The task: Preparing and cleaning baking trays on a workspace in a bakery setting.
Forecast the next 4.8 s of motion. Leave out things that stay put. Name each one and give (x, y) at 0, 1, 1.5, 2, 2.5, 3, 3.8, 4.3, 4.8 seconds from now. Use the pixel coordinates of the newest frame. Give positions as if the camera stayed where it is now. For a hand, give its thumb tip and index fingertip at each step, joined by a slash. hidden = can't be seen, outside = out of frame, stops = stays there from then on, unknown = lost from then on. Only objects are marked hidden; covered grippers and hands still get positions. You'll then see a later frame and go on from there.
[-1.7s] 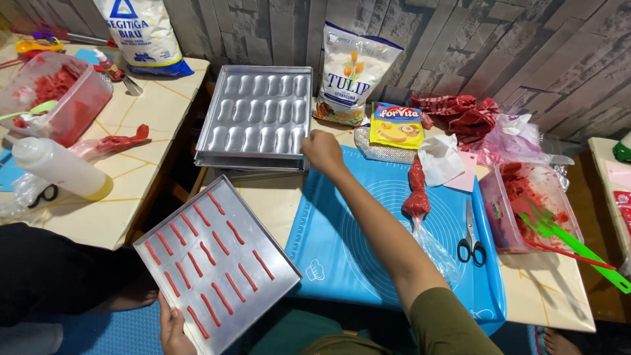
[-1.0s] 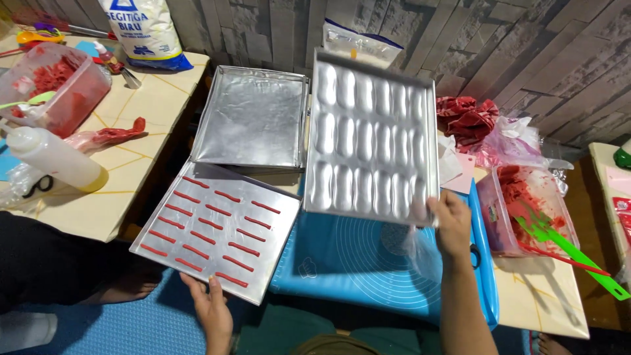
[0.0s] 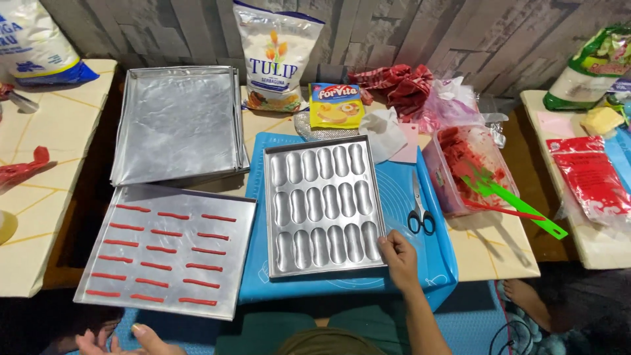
metal baking tray with oval molds: (322, 205) (281, 232) (287, 241) (337, 214) (341, 215) (331, 225) (330, 229) (334, 232) (319, 161)
piping bag of red dough: hidden (366, 185) (364, 176) (423, 156) (422, 158) (420, 154) (417, 192) stops
red and white checked cloth: (396, 87) (396, 87) (396, 87) (396, 87) (396, 87) (396, 87) (394, 83) (425, 54) (503, 33)
left hand: (137, 323)/(83, 335) (219, 291)/(208, 268) (226, 303)/(216, 277) (288, 254)/(280, 233) (296, 245)/(270, 221) (287, 260)/(272, 233) (284, 259)/(273, 233) (289, 245)/(272, 223) (272, 196)/(251, 176)
right hand: (381, 239)/(390, 253) (412, 231)/(403, 233) (354, 182)/(362, 166) (440, 160)/(418, 124) (427, 155)/(415, 131) (418, 166)/(411, 137) (416, 97)/(424, 68) (459, 46)/(461, 40) (570, 35)/(597, 18)

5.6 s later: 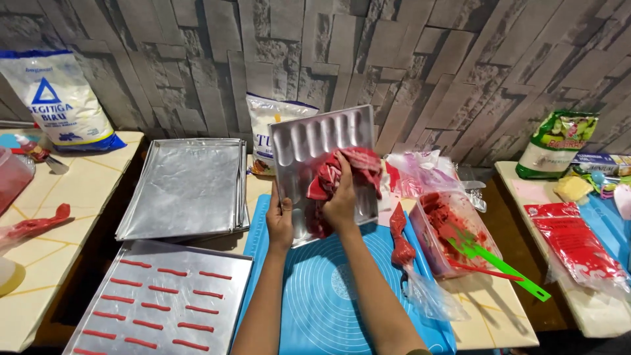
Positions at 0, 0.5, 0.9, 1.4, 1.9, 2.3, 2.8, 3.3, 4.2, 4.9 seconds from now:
metal baking tray with oval molds: (324, 173) (310, 166) (312, 173) (331, 182) (335, 187) (340, 185) (328, 181) (342, 188) (359, 194) (328, 184)
red and white checked cloth: (340, 177) (319, 207) (329, 210) (362, 187) (365, 198) (366, 195) (313, 219) (335, 190) (310, 207) (341, 232)
left hand: (286, 198)/(275, 180) (272, 199)/(260, 181) (271, 199)/(261, 181) (280, 205)/(276, 186) (283, 208)/(279, 189) (286, 208)/(281, 188) (275, 207)/(271, 186) (291, 214)/(284, 189) (295, 224)/(293, 192) (281, 212)/(273, 184)
right hand: (314, 184)/(337, 159) (308, 232)/(314, 211) (329, 184)/(330, 177) (372, 168)/(389, 148) (366, 170)/(386, 149) (370, 167)/(390, 141) (301, 209)/(293, 196) (342, 167)/(347, 153) (302, 195)/(305, 165) (336, 215)/(333, 199)

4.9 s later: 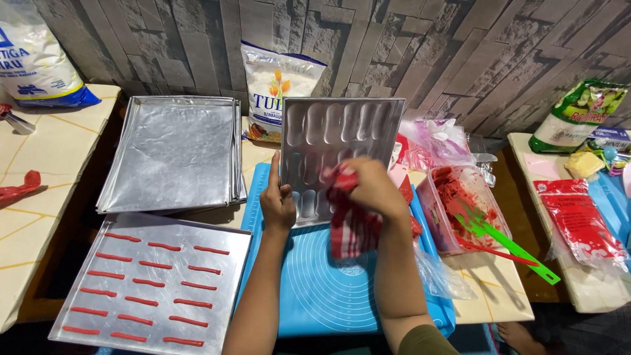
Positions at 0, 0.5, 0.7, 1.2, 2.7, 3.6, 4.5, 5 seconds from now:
metal baking tray with oval molds: (337, 158) (336, 160) (331, 156) (341, 166) (334, 160) (357, 165) (357, 159) (360, 161)
red and white checked cloth: (351, 211) (344, 164) (337, 191) (361, 187) (352, 196) (375, 197) (380, 189) (376, 196)
left hand: (285, 188)/(274, 155) (285, 178)/(282, 161) (278, 178)/(275, 162) (283, 180)/(283, 164) (285, 185)/(280, 165) (308, 197)/(300, 172) (308, 194)/(298, 171) (313, 201)/(303, 175)
right hand: (344, 191)/(341, 174) (339, 159)/(334, 127) (335, 189)/(316, 170) (373, 159)/(374, 156) (366, 165)/(383, 116) (412, 134)/(417, 118) (425, 141)/(437, 122) (412, 134)/(418, 115)

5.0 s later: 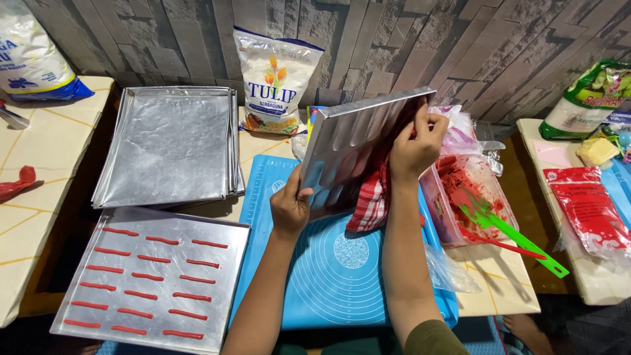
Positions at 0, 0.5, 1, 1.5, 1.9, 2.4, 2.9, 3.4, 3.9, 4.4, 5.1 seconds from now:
metal baking tray with oval molds: (360, 153) (345, 153) (349, 158) (349, 157) (350, 156) (336, 154) (322, 145) (328, 149) (342, 156) stops
red and white checked cloth: (377, 189) (375, 207) (373, 194) (371, 194) (347, 188) (337, 202) (341, 208) (337, 205) (340, 206) (352, 214) (337, 210)
left hand: (311, 195)/(301, 168) (289, 178)/(284, 161) (299, 183)/(292, 161) (288, 178)/(286, 160) (288, 177)/(289, 160) (277, 189)/(277, 157) (264, 184)/(264, 162) (275, 177)/(275, 160) (287, 178)/(284, 160) (284, 176)/(278, 158) (279, 173)/(277, 158)
right hand: (414, 124)/(421, 103) (388, 151)/(377, 150) (385, 124)/(396, 112) (406, 131)/(414, 111) (325, 151)/(329, 131) (298, 175)/(284, 165) (307, 215)/(303, 208) (357, 160)/(347, 155) (319, 157)/(312, 155) (323, 198)/(317, 196) (339, 157)/(323, 153)

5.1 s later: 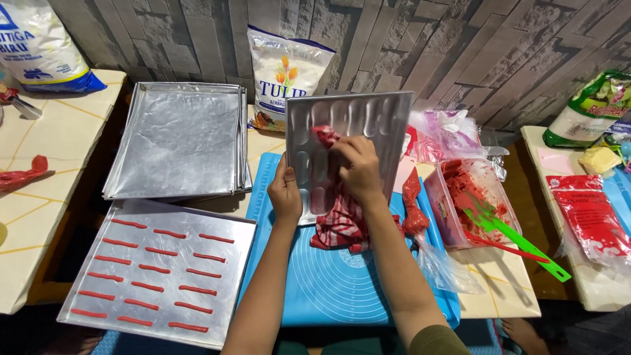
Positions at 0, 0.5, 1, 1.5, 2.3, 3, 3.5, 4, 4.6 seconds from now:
metal baking tray with oval molds: (345, 156) (335, 152) (333, 155) (324, 151) (326, 156) (337, 161) (332, 160) (329, 156) (326, 151)
red and white checked cloth: (344, 207) (349, 222) (347, 215) (357, 220) (357, 221) (360, 215) (368, 218) (360, 217) (349, 231)
left hand: (288, 170)/(286, 155) (277, 172)/(276, 157) (278, 170)/(278, 156) (270, 169)/(268, 154) (272, 169)/(270, 156) (278, 171)/(279, 157) (275, 171)/(276, 156) stops
right hand: (347, 155)/(332, 151) (350, 203)/(344, 200) (352, 157)/(339, 152) (369, 183)/(356, 178) (379, 181)/(363, 180) (377, 148)/(364, 135) (409, 162)/(407, 152) (357, 170)/(373, 150) (355, 215)/(362, 195)

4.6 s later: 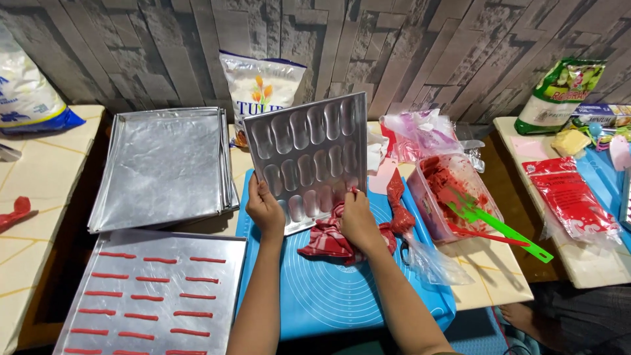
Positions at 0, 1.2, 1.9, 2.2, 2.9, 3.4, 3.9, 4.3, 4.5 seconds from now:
metal baking tray with oval molds: (308, 162) (314, 164) (313, 156) (321, 158) (310, 158) (298, 155) (303, 155) (309, 151) (305, 155)
red and white checked cloth: (340, 238) (332, 258) (322, 223) (317, 218) (350, 232) (349, 232) (343, 230) (336, 229) (347, 233)
left hand: (259, 186)/(257, 173) (260, 185)/(263, 175) (263, 186)/(265, 173) (269, 185)/(271, 171) (256, 186)/(252, 171) stops
right hand: (344, 221)/(348, 201) (327, 238)/(315, 231) (311, 229)/(300, 212) (309, 225)/(293, 203) (340, 223)/(332, 211) (337, 201)/(332, 196) (310, 215)/(306, 217) (301, 216)/(296, 214) (320, 210)/(319, 206)

